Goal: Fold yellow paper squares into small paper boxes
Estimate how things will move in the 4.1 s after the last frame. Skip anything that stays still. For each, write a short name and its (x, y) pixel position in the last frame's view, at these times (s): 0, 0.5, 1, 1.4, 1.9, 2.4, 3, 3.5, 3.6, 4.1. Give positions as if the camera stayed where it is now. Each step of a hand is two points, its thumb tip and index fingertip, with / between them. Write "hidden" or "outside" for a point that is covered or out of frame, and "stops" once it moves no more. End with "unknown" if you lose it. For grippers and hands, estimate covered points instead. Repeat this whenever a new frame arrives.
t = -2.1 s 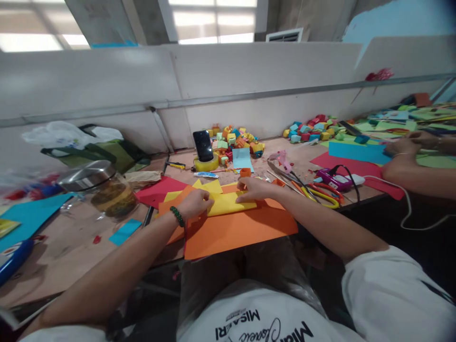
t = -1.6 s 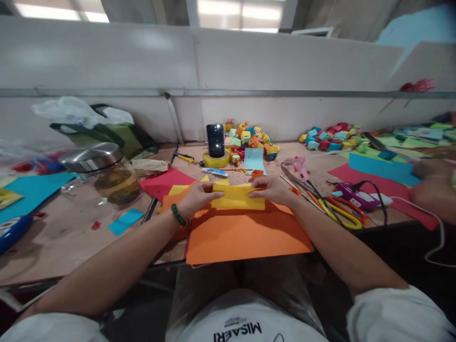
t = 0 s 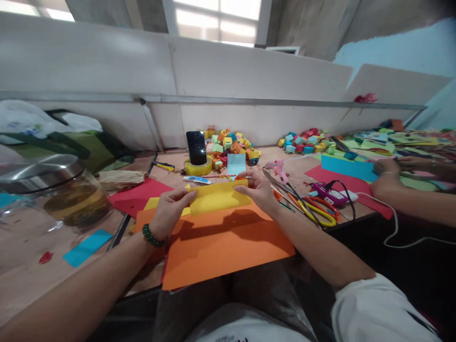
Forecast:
yellow paper square: (219, 197) (219, 197) (219, 199) (219, 199) (219, 199) (220, 212) (221, 213) (218, 198) stops
left hand: (201, 192)/(195, 201) (199, 193)/(194, 202) (198, 194)/(194, 202) (198, 195)/(193, 200) (197, 194)/(192, 204) (199, 211)/(196, 213) (203, 208)/(214, 212) (199, 194)/(193, 200) (199, 193)/(192, 201) (195, 194)/(191, 201)
right hand: (235, 187)/(239, 179) (237, 185)/(241, 181) (236, 186)/(241, 183) (235, 187)/(240, 183) (235, 187)/(240, 184) (233, 204)/(232, 200) (233, 205)/(229, 198) (235, 190)/(239, 185) stops

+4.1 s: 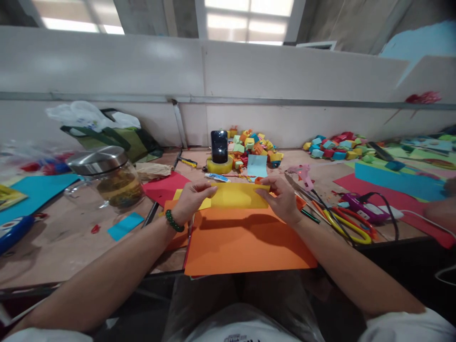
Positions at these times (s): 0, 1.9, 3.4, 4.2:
yellow paper square: (239, 196) (239, 213) (240, 214) (232, 212)
left hand: (218, 189)/(213, 196) (243, 239)/(225, 232) (230, 262)/(216, 239) (229, 225)/(227, 198)
right hand: (255, 189)/(259, 184) (252, 230)/(249, 235) (275, 234)/(270, 239) (241, 213)/(239, 198)

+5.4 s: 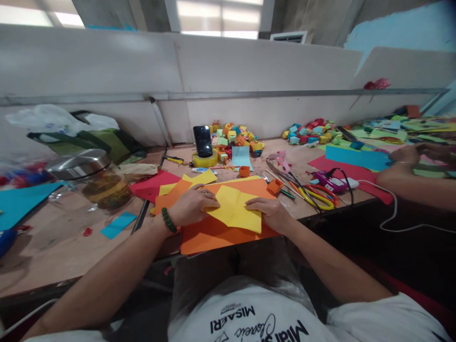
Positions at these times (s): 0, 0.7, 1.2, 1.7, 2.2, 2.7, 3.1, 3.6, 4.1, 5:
yellow paper square: (236, 208) (238, 202) (236, 194) (235, 198) (236, 197) (237, 196) (237, 195) (237, 196) (237, 197) (235, 210)
left hand: (208, 210)/(219, 211) (219, 200)/(212, 205) (222, 197)/(217, 187) (224, 192)/(210, 202) (220, 192)/(210, 200) (221, 192)/(210, 200) (219, 192)/(210, 201) (219, 192)/(211, 200) (216, 192)/(209, 201) (217, 208)/(227, 212)
right hand: (256, 209)/(245, 211) (251, 199)/(257, 199) (247, 193)/(254, 193) (250, 193)/(253, 190) (253, 190)/(255, 190) (254, 186)/(256, 188) (256, 186)/(258, 189) (256, 187)/(259, 190) (255, 187)/(259, 191) (247, 200)/(241, 198)

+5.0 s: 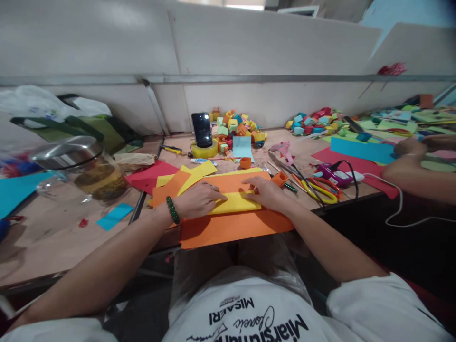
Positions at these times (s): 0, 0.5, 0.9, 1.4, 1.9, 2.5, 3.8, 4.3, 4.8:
yellow paper square: (235, 202) (228, 199) (236, 202) (232, 203) (230, 202) (232, 203) (219, 197) (224, 205) (222, 198)
left hand: (216, 201)/(227, 204) (213, 210)/(227, 217) (211, 213)/(225, 216) (229, 236)/(227, 220) (223, 237)/(221, 220) (210, 236)/(208, 225) (215, 217)/(222, 211) (198, 217)/(210, 213) (200, 205)/(209, 202)
right hand: (247, 193)/(241, 191) (242, 209)/(230, 218) unknown

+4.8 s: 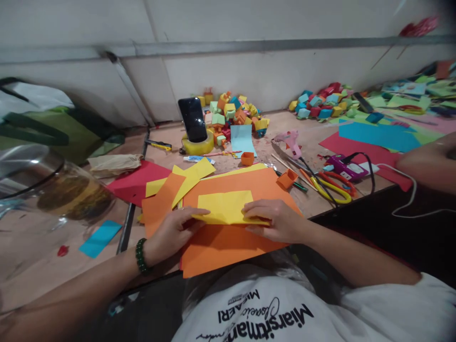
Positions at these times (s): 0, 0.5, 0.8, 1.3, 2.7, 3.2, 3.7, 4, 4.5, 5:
yellow paper square: (225, 208) (226, 206) (226, 206) (225, 210) (235, 211) (236, 206) (234, 199) (242, 215) (238, 210) (234, 199)
left hand: (200, 220)/(210, 213) (200, 215)/(202, 188) (196, 229)/(221, 225) (215, 262)/(214, 224) (231, 228)/(214, 197) (219, 216)/(221, 194) (228, 231)/(249, 207) (209, 229)/(227, 223) (209, 226)/(216, 227) (213, 229)/(234, 217)
right hand: (251, 225)/(245, 217) (252, 209)/(243, 192) (238, 229)/(233, 225) (260, 235)/(250, 225) (269, 221)/(253, 226) (268, 214)/(251, 222) (259, 212)/(250, 214) (266, 215)/(256, 223) (269, 212)/(253, 210) (254, 217)/(244, 215)

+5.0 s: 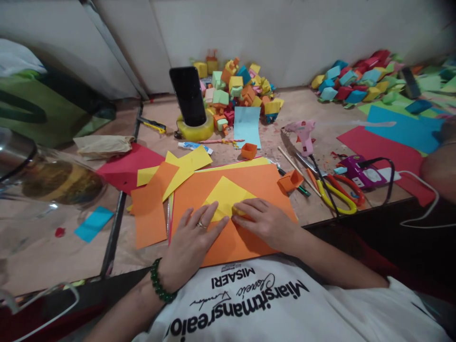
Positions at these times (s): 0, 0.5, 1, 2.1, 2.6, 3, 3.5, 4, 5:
yellow paper square: (227, 199) (226, 202) (209, 212) (227, 201) (227, 203) (222, 213) (231, 218) (225, 205) (222, 204)
left hand: (202, 228)/(225, 217) (199, 221)/(196, 199) (209, 246)/(216, 241) (202, 224)/(221, 213) (203, 214)/(196, 187) (219, 251)/(237, 235) (193, 229)/(211, 222) (201, 223)/(199, 234) (181, 235)/(206, 224)
right hand: (245, 221)/(236, 218) (277, 213)/(263, 214) (259, 226)/(246, 232) (246, 220)/(237, 217) (271, 215)/(255, 215) (258, 224)/(243, 221) (263, 218)/(244, 210) (252, 207)/(245, 198) (263, 214)/(251, 211)

